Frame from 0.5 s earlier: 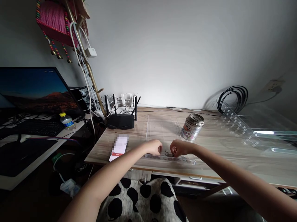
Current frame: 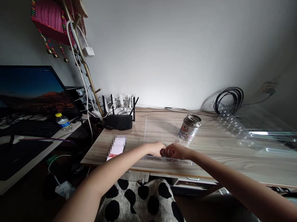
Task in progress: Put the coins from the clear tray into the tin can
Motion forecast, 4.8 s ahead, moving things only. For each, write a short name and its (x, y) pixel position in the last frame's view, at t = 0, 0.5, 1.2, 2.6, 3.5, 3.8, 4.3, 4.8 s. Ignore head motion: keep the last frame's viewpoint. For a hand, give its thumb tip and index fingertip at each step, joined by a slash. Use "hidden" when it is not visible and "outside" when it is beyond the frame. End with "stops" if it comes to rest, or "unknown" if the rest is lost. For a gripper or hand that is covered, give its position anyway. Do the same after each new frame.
silver coin: hidden (166, 153) (195, 116) (192, 114) (190, 114) hidden hidden hidden
silver coin: hidden hidden (167, 142) (166, 126) (166, 128) (164, 128) (194, 118) hidden
left hand: (161, 158)/(163, 156) (158, 158)/(160, 157) (166, 141)/(169, 139) (166, 126)/(167, 123) (160, 119)/(168, 123) (158, 117)/(166, 121) (166, 141)/(167, 141) (163, 152)/(165, 152)
right hand: (170, 158)/(167, 156) (170, 158)/(169, 156) (189, 120)/(188, 120) (191, 115)/(190, 114) (187, 116)/(186, 116) (167, 126)/(165, 128) (194, 118)/(195, 118) (182, 153)/(178, 152)

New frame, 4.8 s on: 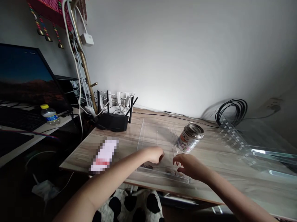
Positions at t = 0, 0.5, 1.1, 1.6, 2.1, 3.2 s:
small bunch of silver coins: (174, 173) (178, 173) (177, 173) (176, 172) (172, 170) (164, 137)
small bunch of silver coins: (148, 166) (148, 166) (147, 165) hidden hidden (159, 138)
left hand: (158, 163)/(160, 164) (149, 169)/(155, 169) (143, 167)/(147, 168) (138, 163)/(140, 169) (136, 162)/(138, 168) (159, 138)/(161, 137)
right hand: (178, 168)/(174, 166) (186, 174)/(179, 175) (187, 173)/(180, 177) (186, 173)/(180, 176) (177, 173)/(173, 174) (164, 140)/(164, 141)

